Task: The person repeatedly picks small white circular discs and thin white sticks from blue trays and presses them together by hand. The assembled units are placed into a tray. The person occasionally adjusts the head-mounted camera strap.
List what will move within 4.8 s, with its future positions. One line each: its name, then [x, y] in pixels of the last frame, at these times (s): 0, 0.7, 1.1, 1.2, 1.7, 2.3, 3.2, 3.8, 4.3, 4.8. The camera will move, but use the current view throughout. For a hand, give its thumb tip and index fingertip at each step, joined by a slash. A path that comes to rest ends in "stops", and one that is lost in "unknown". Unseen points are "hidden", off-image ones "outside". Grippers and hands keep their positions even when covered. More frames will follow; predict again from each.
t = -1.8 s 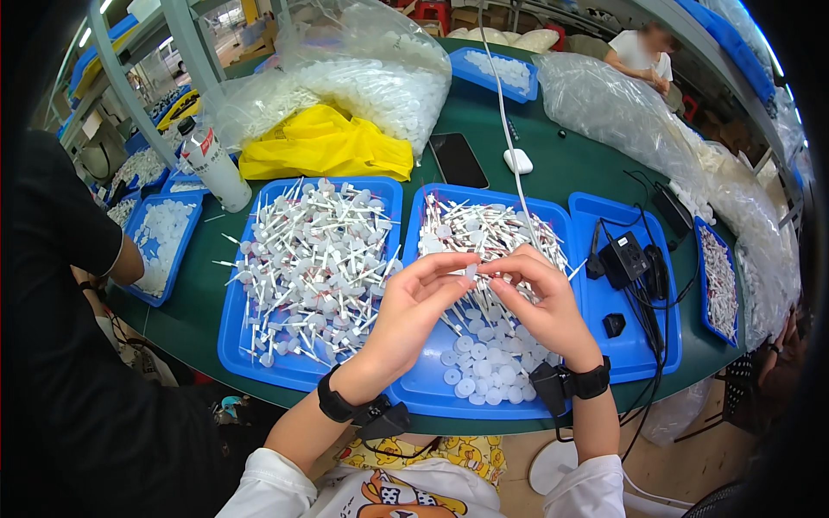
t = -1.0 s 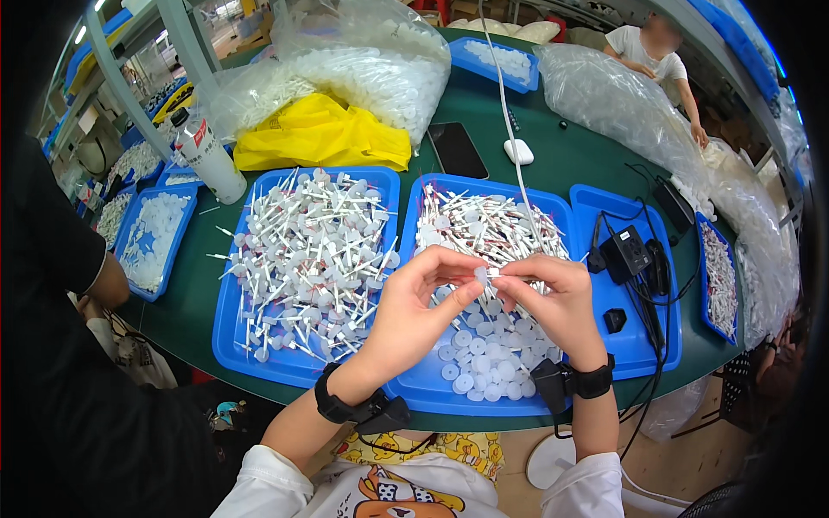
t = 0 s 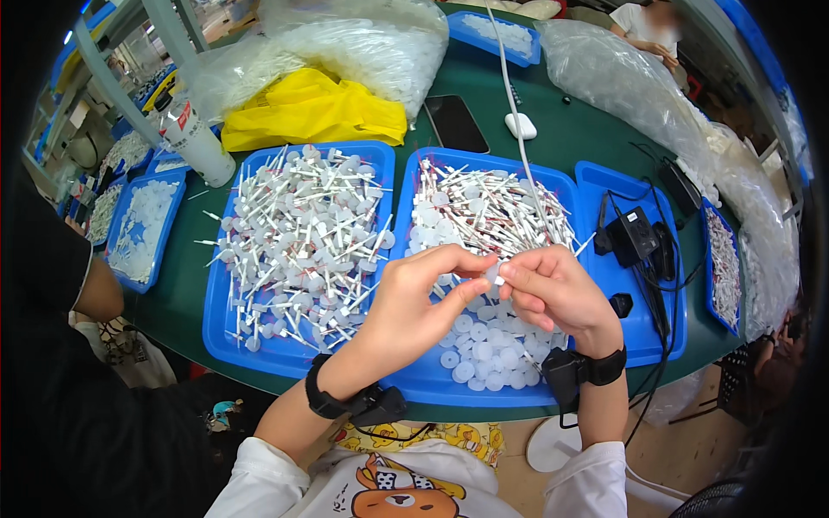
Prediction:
small white disc: [492, 275] [449, 242] hidden hidden hidden hidden hidden hidden hidden hidden
small white disc: hidden hidden hidden hidden hidden [452, 240] [481, 264] [492, 274] [494, 278] [494, 287]
thin white stick: hidden hidden hidden hidden hidden [531, 250] [582, 234] [577, 264] [545, 289] [520, 287]
left hand: [479, 287]/[483, 265] [426, 264]/[434, 233] [413, 293]/[437, 272] [415, 290]/[439, 268] [457, 277]/[463, 262] [461, 254]/[457, 226] [471, 265]/[481, 250] [473, 271]/[499, 257] [484, 290]/[497, 260] [494, 320]/[493, 276]
right hand: [502, 265]/[496, 297] [516, 238]/[500, 234] [539, 226]/[530, 220] [540, 238]/[536, 233] [530, 277]/[542, 272] [530, 247]/[520, 234] [564, 241]/[571, 227] [552, 272]/[573, 250] [517, 290]/[529, 275] [515, 297]/[519, 286]

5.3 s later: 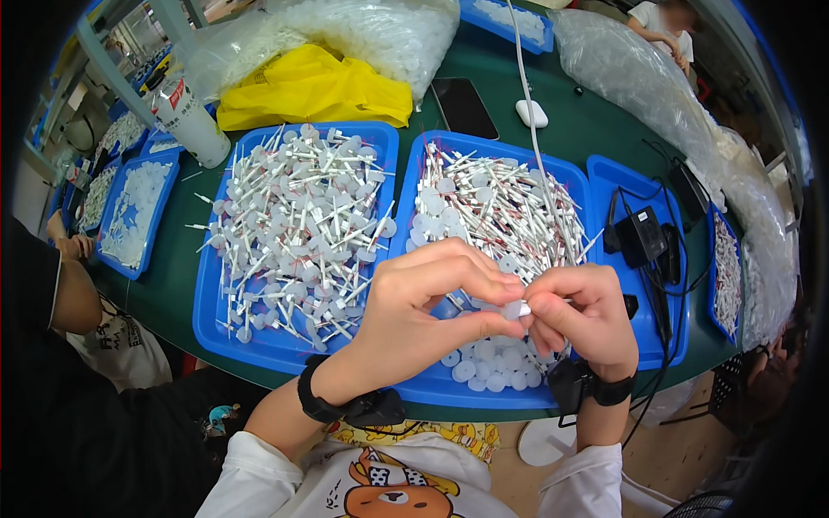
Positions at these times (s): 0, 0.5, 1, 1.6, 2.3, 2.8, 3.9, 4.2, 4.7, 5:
small white disc: hidden [430, 300] hidden hidden [498, 259] [470, 241] [481, 254] [497, 274] [503, 281] [504, 292]
thin white stick: hidden hidden hidden hidden [574, 232] [557, 259] [529, 263] [526, 282] [535, 279] [523, 291]
left hand: [510, 329]/[508, 298] [338, 198]/[300, 169] [461, 327]/[479, 309] [460, 325]/[472, 308] [486, 285]/[500, 235] [460, 249]/[454, 241] [489, 279]/[481, 234] [498, 302]/[495, 255] [500, 309]/[502, 263] [502, 319]/[501, 286]
right hand: [527, 302]/[519, 316] [546, 223]/[533, 206] [547, 252]/[550, 247] [529, 264]/[531, 234] [562, 246]/[561, 219] [557, 273]/[544, 243] [543, 282]/[525, 256] [532, 287]/[518, 264] [524, 294]/[528, 284] [520, 298]/[526, 294]

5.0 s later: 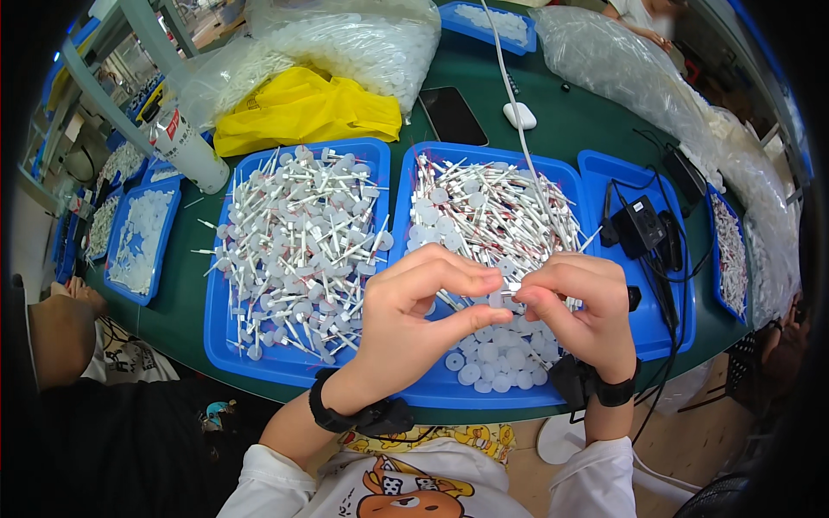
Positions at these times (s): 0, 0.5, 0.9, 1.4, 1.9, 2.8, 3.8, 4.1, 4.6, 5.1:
small white disc: [497, 295] [500, 303] [497, 290] [478, 269] [475, 268] [430, 280] hidden hidden hidden hidden
thin white stick: [517, 293] [512, 299] [529, 285] [514, 260] [510, 259] [469, 272] hidden hidden hidden hidden
left hand: [499, 321]/[494, 289] [503, 327]/[496, 291] [505, 317]/[496, 281] [489, 293]/[475, 252] [487, 292]/[473, 252] [428, 297]/[426, 267] [420, 328]/[432, 305] [416, 324]/[429, 306] [454, 315]/[459, 278] [435, 290]/[455, 260]
right hand: [515, 300]/[520, 295] [510, 305]/[513, 303] [552, 259]/[512, 246] [548, 258]/[535, 246] [533, 262]/[529, 242] [574, 234]/[559, 196] [525, 279]/[524, 271] [530, 301]/[529, 293] [532, 289]/[537, 282] [522, 282]/[514, 258]

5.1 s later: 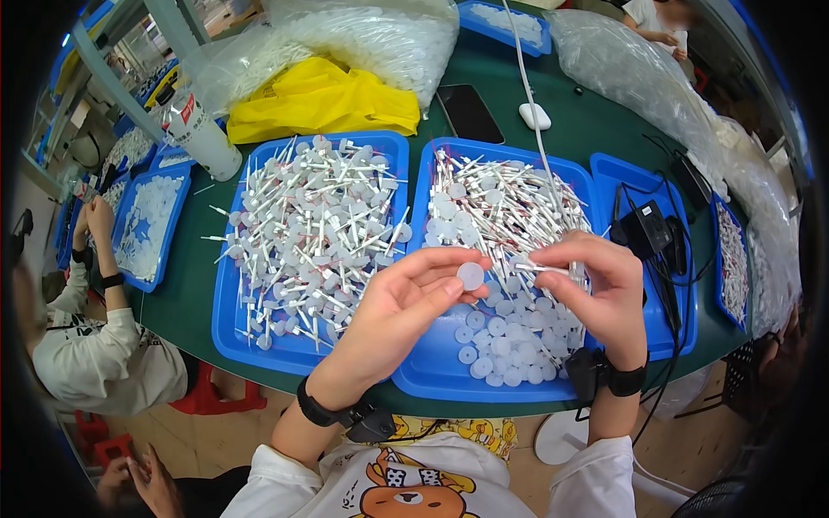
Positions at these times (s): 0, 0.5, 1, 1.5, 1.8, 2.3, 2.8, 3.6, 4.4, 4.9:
small white disc: [470, 276] [468, 273] [487, 294] [488, 306] [488, 315] [463, 318] hidden hidden hidden hidden
thin white stick: [544, 269] [527, 284] [530, 292] [513, 306] [507, 315] [487, 315] hidden hidden hidden hidden
left hand: [459, 282]/[477, 254] [457, 280]/[474, 251] [481, 315]/[487, 274] [482, 328]/[487, 295] [482, 331]/[488, 303] [454, 332]/[456, 299] [357, 308]/[356, 276] [482, 480]/[482, 477] [465, 498]/[479, 489] [461, 503]/[471, 500]
right hand: [541, 278]/[536, 254] [537, 295]/[521, 275] [522, 307]/[516, 287] [516, 318]/[525, 309] [515, 327]/[520, 322] [510, 313]/[504, 307] [526, 285]/[516, 284] [394, 467]/[399, 447] [406, 411]/[426, 441] [402, 420]/[417, 437]

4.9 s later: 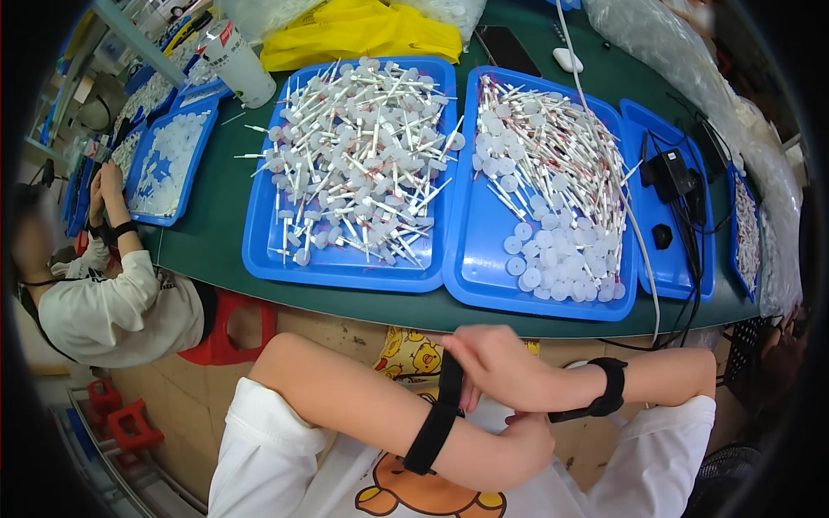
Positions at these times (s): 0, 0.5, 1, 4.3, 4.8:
left hand: [493, 443]/[502, 440] [492, 431]/[498, 430] [452, 469]/[457, 456] [547, 438]/[571, 399] [527, 409]/[548, 395]
right hand: [448, 339]/[460, 361] [427, 414]/[435, 384] [475, 364]/[486, 362] unknown

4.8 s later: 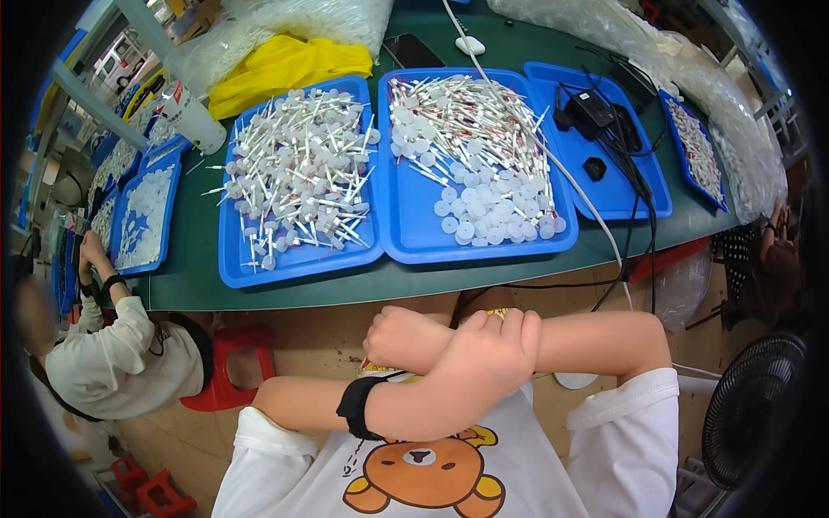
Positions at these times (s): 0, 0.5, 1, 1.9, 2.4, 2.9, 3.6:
small white disc: hidden hidden hidden hidden hidden [412, 231] [392, 215]
left hand: [503, 357]/[514, 335] [509, 374]/[516, 337] [377, 282]/[384, 273] [446, 232]/[443, 216] [445, 230]/[439, 213] [418, 235]/[421, 216] [384, 220]/[387, 207]

